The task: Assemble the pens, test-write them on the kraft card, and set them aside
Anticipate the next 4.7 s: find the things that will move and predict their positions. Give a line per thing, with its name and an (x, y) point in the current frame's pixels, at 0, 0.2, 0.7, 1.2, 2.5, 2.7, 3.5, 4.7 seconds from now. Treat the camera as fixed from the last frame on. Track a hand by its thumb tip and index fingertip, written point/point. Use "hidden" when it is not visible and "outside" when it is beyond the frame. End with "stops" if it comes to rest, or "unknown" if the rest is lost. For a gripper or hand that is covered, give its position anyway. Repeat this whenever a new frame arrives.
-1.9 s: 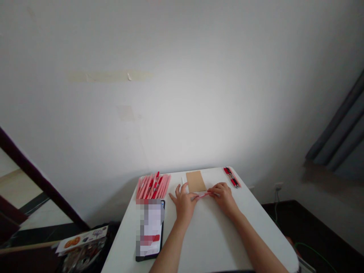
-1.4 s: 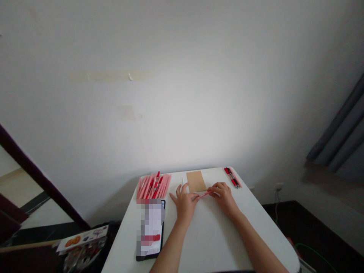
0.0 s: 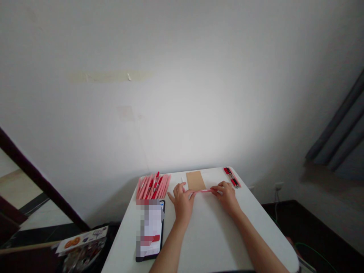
pink pen barrel: (207, 190) (206, 189) (212, 188) (212, 188) (207, 194) (207, 193) (212, 188) (213, 196)

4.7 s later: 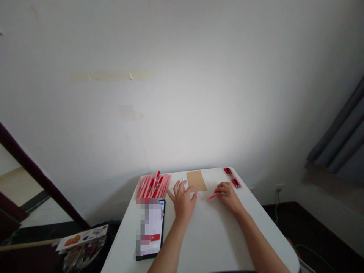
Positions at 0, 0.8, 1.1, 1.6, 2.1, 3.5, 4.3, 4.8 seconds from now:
white pen refill: (183, 179) (183, 179) (183, 179) (183, 179) (183, 179) (201, 191) (204, 188) (207, 187)
left hand: (195, 194)/(194, 188) (193, 193)/(192, 187) (190, 194)/(189, 187) (188, 195)/(187, 188) (187, 195)/(186, 188) (196, 194)/(198, 192) (193, 191)/(194, 189) (191, 189)/(191, 189)
right hand: (216, 192)/(213, 194) (214, 193)/(209, 195) (215, 191)/(210, 188) (213, 191)/(208, 188) (214, 191)/(209, 186) (212, 191)/(207, 187) (213, 189)/(211, 189) (214, 188)/(212, 189)

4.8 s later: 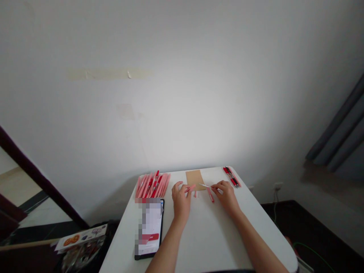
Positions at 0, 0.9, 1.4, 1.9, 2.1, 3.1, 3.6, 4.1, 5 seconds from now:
white pen refill: (206, 186) (206, 185) (206, 186) (201, 191) (201, 191) (204, 190) (204, 190) (204, 190) (200, 192)
thin clear pen refill: hidden hidden hidden hidden hidden hidden hidden (191, 194) (200, 194)
left hand: (190, 188)/(190, 188) (183, 192)/(181, 191) (186, 191)/(185, 187) (193, 192)/(194, 191) (193, 192)/(194, 192) (186, 195)/(186, 193) (186, 195)/(186, 193) (188, 195)/(188, 193) (194, 195)/(196, 194)

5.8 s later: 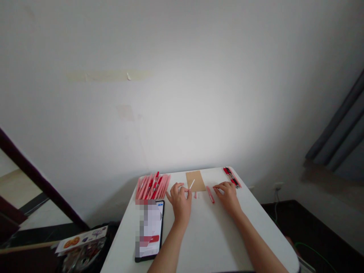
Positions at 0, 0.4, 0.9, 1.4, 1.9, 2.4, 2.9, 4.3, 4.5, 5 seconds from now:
thin clear pen refill: (219, 189) (220, 190) (220, 190) (220, 190) (220, 190) (215, 190) (202, 190) (201, 190) stops
left hand: (187, 191)/(188, 193) (187, 194)/(188, 194) (190, 196)/(190, 198) (190, 197)/(190, 197) (190, 197)/(189, 194) (191, 194)/(186, 186) (192, 193)/(185, 185) (195, 198)/(194, 194) stops
right hand: (216, 187)/(213, 188) (216, 187)/(214, 188) (216, 187)/(214, 188) (216, 188)/(214, 188) (216, 187)/(214, 188) (215, 189)/(211, 187) (206, 193)/(202, 191) (209, 190)/(204, 188) (209, 189)/(204, 188) (205, 193)/(202, 193)

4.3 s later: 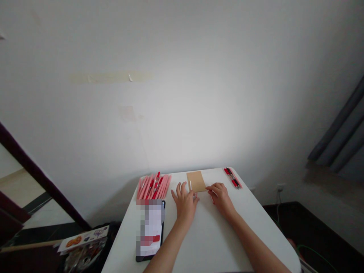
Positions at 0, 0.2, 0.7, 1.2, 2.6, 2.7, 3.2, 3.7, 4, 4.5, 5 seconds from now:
right hand: (210, 190)/(205, 189) (210, 190)/(206, 189) (206, 194)/(203, 194) (205, 195)/(202, 194) (204, 196)/(202, 197) (204, 196)/(202, 196) (204, 195)/(204, 197) (205, 194)/(204, 197) (205, 194)/(204, 197) (205, 194)/(204, 195) (208, 192)/(205, 192)

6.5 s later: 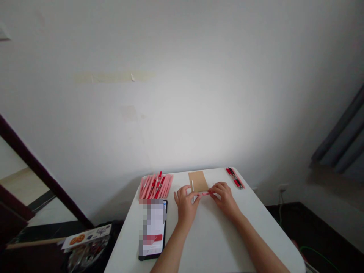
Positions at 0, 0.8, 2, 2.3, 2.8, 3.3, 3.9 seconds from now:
pink pen barrel: (207, 193) (207, 195) (213, 187) (214, 187) (215, 187) (215, 188) (211, 194)
right hand: (211, 193)/(208, 192) (208, 195)/(204, 193) (213, 188)/(212, 187) (214, 187)/(213, 184) (214, 188)/(214, 185) (215, 187)/(214, 183) (212, 194)/(207, 191)

